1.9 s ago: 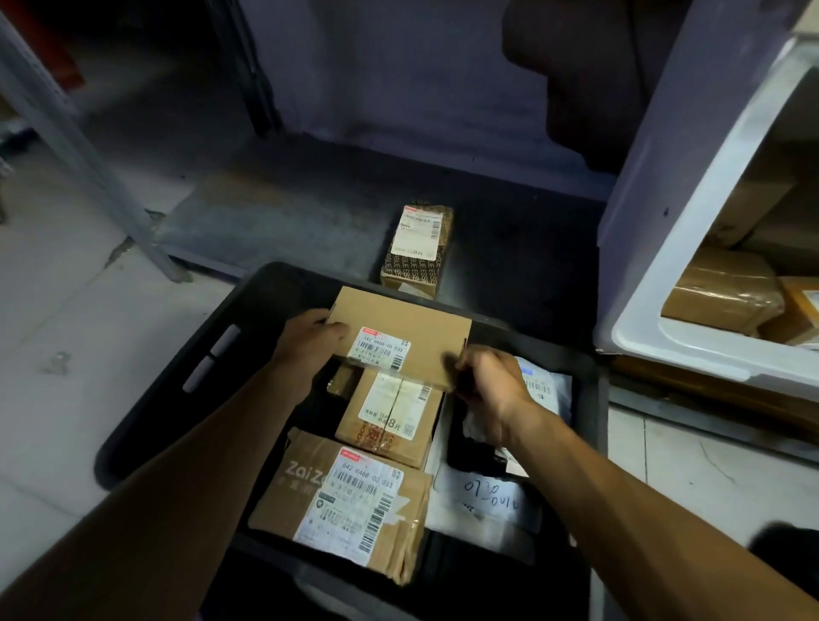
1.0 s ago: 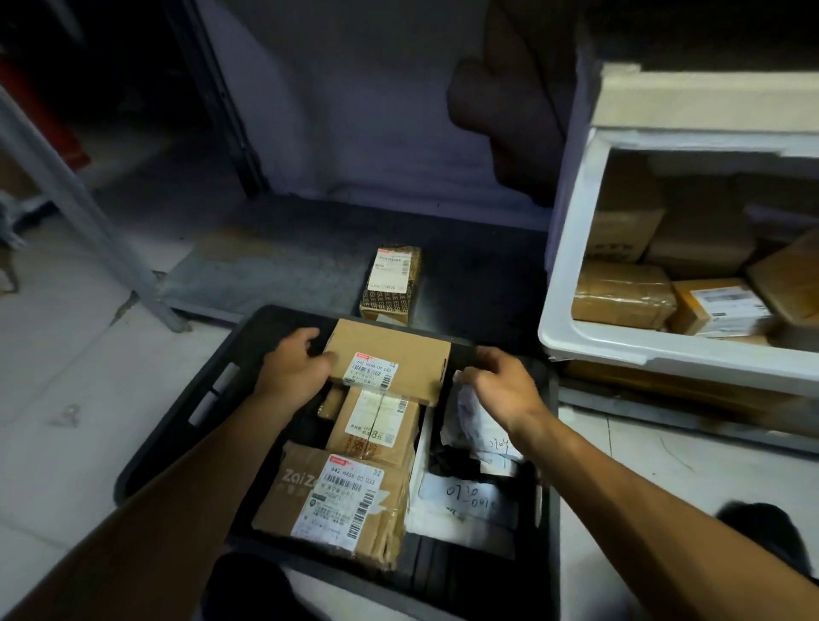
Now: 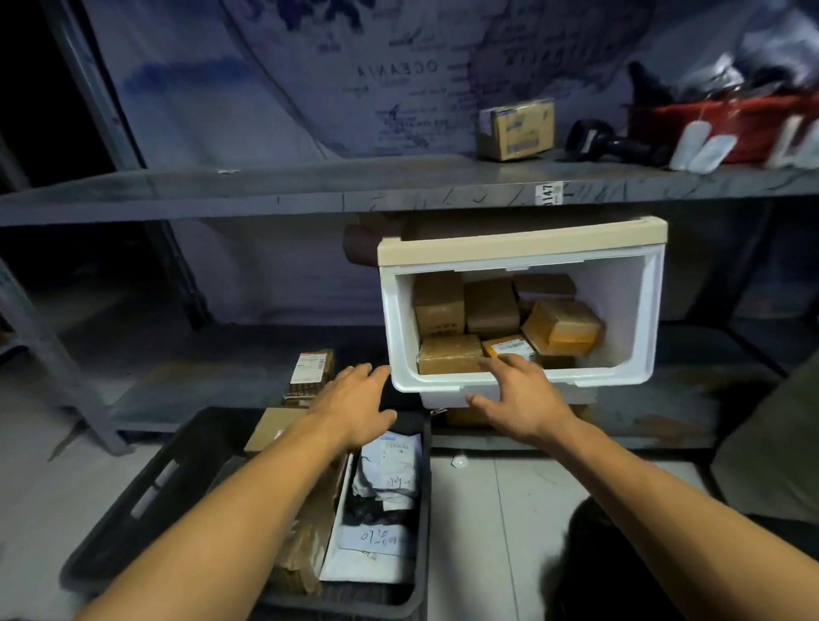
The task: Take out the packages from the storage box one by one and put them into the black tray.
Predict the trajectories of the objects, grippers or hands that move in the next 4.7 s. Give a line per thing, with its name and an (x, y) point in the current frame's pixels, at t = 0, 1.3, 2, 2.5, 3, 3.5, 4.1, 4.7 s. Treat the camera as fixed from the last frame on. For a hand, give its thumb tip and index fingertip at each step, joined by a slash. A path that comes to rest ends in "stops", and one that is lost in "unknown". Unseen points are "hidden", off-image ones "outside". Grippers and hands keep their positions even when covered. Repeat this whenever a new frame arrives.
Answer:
cardboard box with orange tape and red-marked label: (563, 328) (552, 331) (530, 325) (460, 339) (442, 359) (439, 338) (464, 381) (457, 370)
left hand: (394, 410)/(386, 359) (570, 343)/(546, 296) (544, 344)/(512, 288) (440, 317)/(444, 325) (428, 345)/(421, 330) (429, 325)/(432, 336) (441, 340)/(436, 342) (443, 357)/(426, 332)
right hand: (467, 393)/(481, 359) (565, 340)/(570, 316) (560, 322)/(556, 302) (483, 301)/(484, 305) (465, 303)/(454, 341) (446, 323)/(452, 330) (453, 332)/(450, 346) (480, 318)/(467, 350)

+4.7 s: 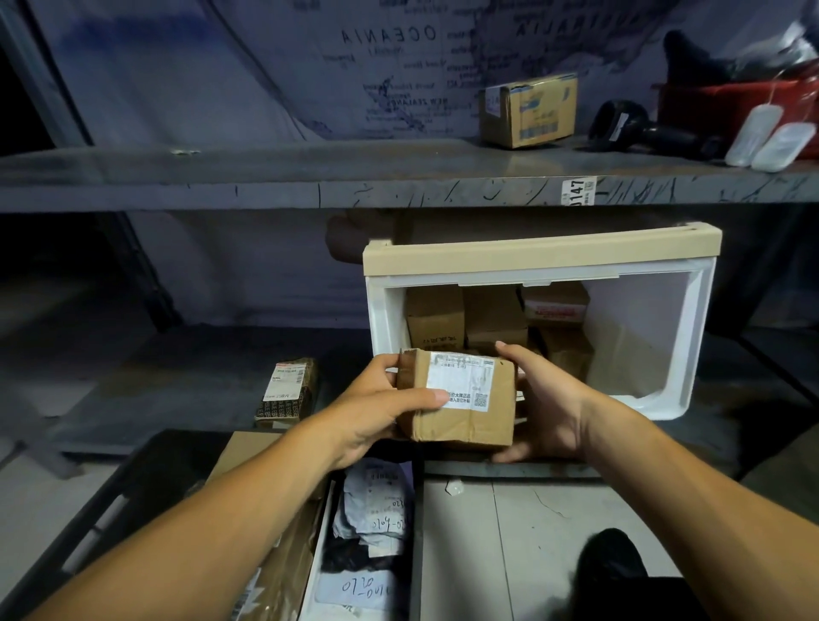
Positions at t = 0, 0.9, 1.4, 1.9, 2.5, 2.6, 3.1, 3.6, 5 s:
cardboard box with orange tape and red-marked label: (457, 397) (427, 390) (366, 444) (342, 536) (339, 591) (340, 588) (346, 612) outside outside
left hand: (446, 401)/(423, 363) (388, 375)/(408, 378) (328, 423)/(346, 426) (317, 506)/(320, 500) (316, 561)/(316, 551) (317, 562)/(318, 551) (325, 589)/(334, 573) (306, 613)/(327, 602) (316, 581)/(321, 563)
right hand: (491, 347)/(474, 387) (462, 367)/(450, 379) (395, 412)/(392, 421) (366, 502)/(367, 504) (366, 564)/(363, 566) (365, 561)/(363, 561) (369, 587)/(368, 585) (370, 619)/(369, 606) (361, 576)/(360, 562)

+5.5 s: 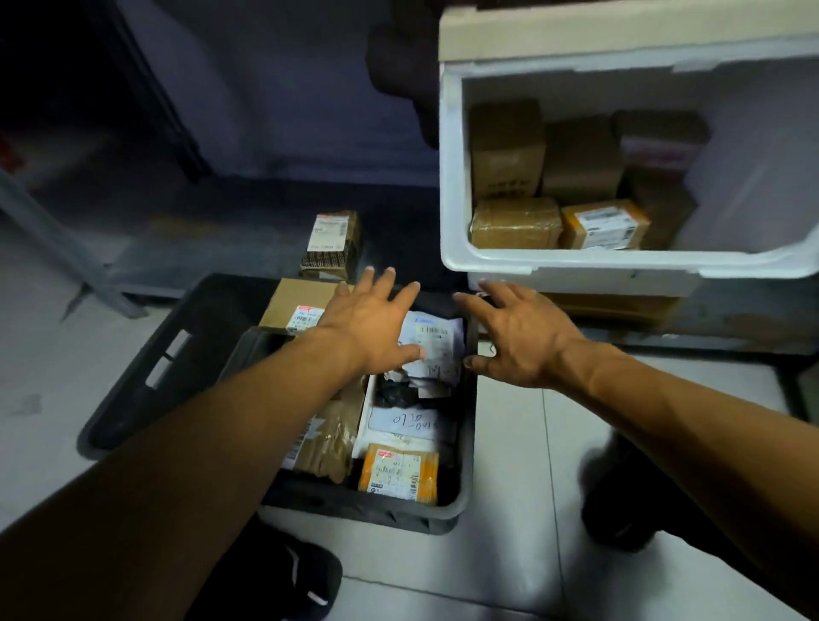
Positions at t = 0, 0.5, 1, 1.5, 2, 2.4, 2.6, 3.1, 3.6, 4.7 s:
small orange box with barcode label: (604, 227) (604, 227) (604, 227) (604, 224) (621, 205) (610, 202) (578, 221) (530, 231) (526, 213) (536, 219)
left hand: (423, 348)/(414, 275) (530, 295)/(513, 224) (581, 250)/(562, 208) (591, 242)/(584, 204) (597, 228)/(601, 182) (586, 233)/(596, 165) (552, 252)/(560, 174) (500, 267)/(511, 185) (497, 150)/(489, 187) (505, 153)/(504, 202)
right hand: (460, 362)/(456, 288) (561, 312)/(562, 239) (613, 248)/(625, 203) (615, 242)/(622, 215) (642, 231)/(646, 191) (645, 234)/(652, 157) (603, 254)/(615, 154) (559, 223)/(567, 185) (575, 235)/(578, 178) (580, 224)/(573, 170)

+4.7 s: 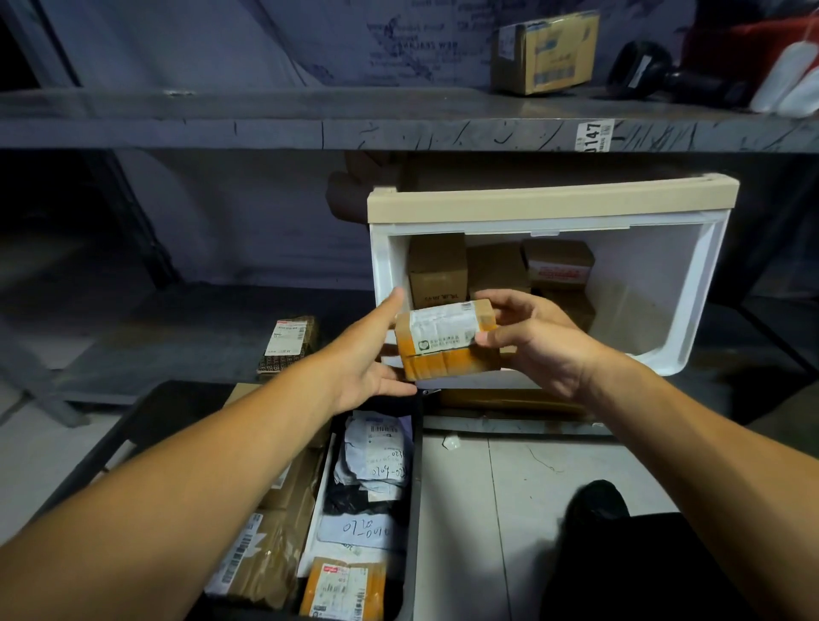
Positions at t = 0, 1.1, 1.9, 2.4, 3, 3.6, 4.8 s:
small orange box with barcode label: (447, 339) (408, 340) (296, 396) (296, 399) (304, 390) stops
left hand: (414, 294)/(422, 326) (376, 343)/(370, 297) (269, 397)/(270, 381) (270, 398)/(279, 389) (267, 385)/(264, 368) (309, 413)/(298, 353) (448, 330)/(440, 311)
right hand: (476, 345)/(470, 303) (432, 329)/(422, 324) (327, 398)/(322, 391) (323, 402)/(317, 394) (319, 398)/(327, 380) (348, 407)/(354, 347) (478, 348)/(488, 319)

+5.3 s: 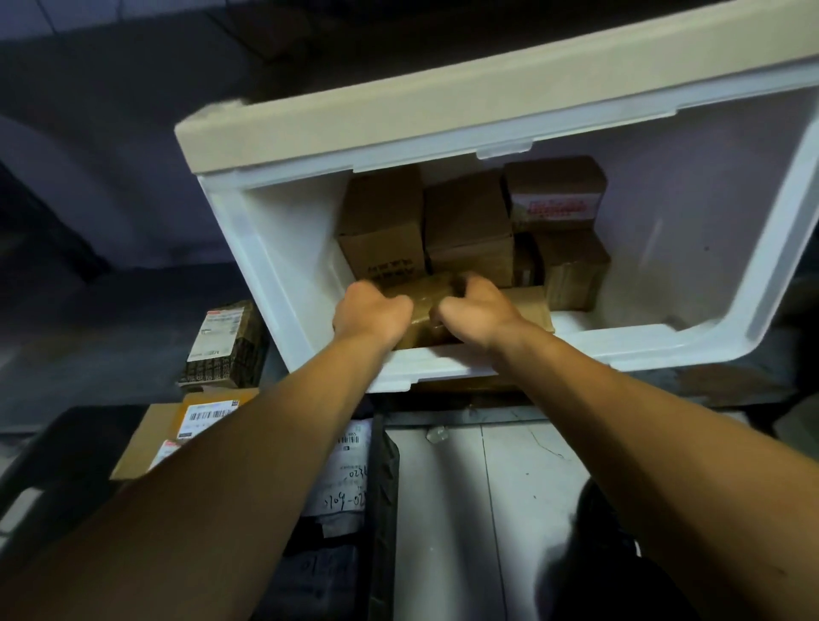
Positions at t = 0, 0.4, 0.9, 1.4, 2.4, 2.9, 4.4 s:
tape-wrapped brown package with blue-marked label: (422, 309) (424, 311) (411, 306) (411, 290) (344, 333) (322, 340) (324, 333)
left hand: (402, 301)/(397, 299) (401, 309)/(402, 309) (390, 298)/(388, 300) (345, 280)/(330, 245) (247, 298)/(267, 307) (291, 318)/(319, 335) (246, 326)/(264, 314)
right hand: (429, 314)/(443, 283) (429, 328)/(432, 303) (444, 291)/(445, 295) (456, 290)/(442, 276) (371, 297)/(361, 318) (341, 289)/(340, 327) (410, 384)/(354, 264)

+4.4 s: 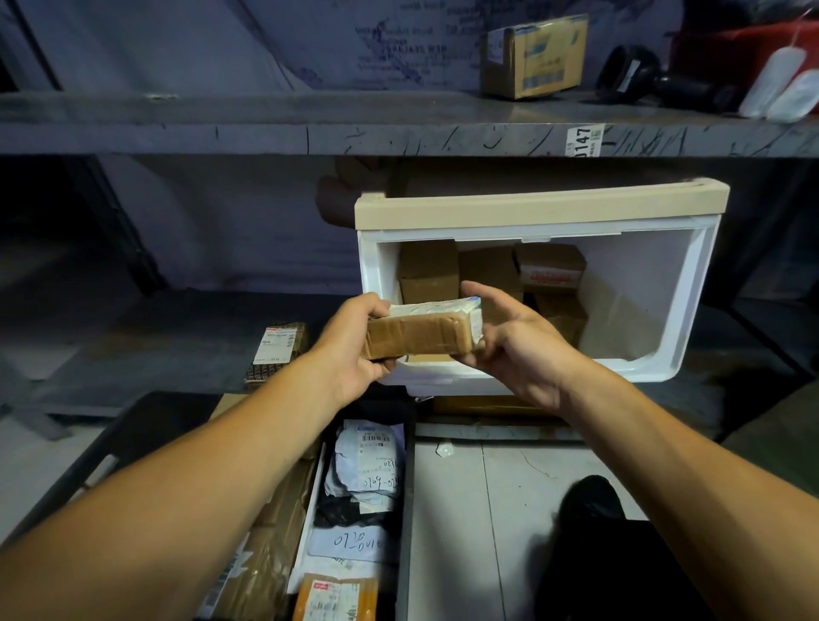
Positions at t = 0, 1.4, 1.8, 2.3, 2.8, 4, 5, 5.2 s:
tape-wrapped brown package with blue-marked label: (424, 329) (439, 333) (444, 323) (404, 350) (286, 408) (258, 467) (259, 483) (259, 483)
left hand: (392, 316)/(399, 312) (417, 319)/(422, 320) (429, 329)/(439, 326) (379, 340)/(378, 337) (271, 397)/(279, 396) (252, 461)/(250, 454) (262, 448)/(248, 383) (291, 440)/(282, 383)
right hand: (483, 355)/(455, 289) (479, 301)/(473, 303) (463, 324)/(465, 312) (435, 346)/(432, 333) (331, 398)/(316, 389) (287, 470)/(291, 457) (304, 438)/(319, 388) (321, 440)/(333, 377)

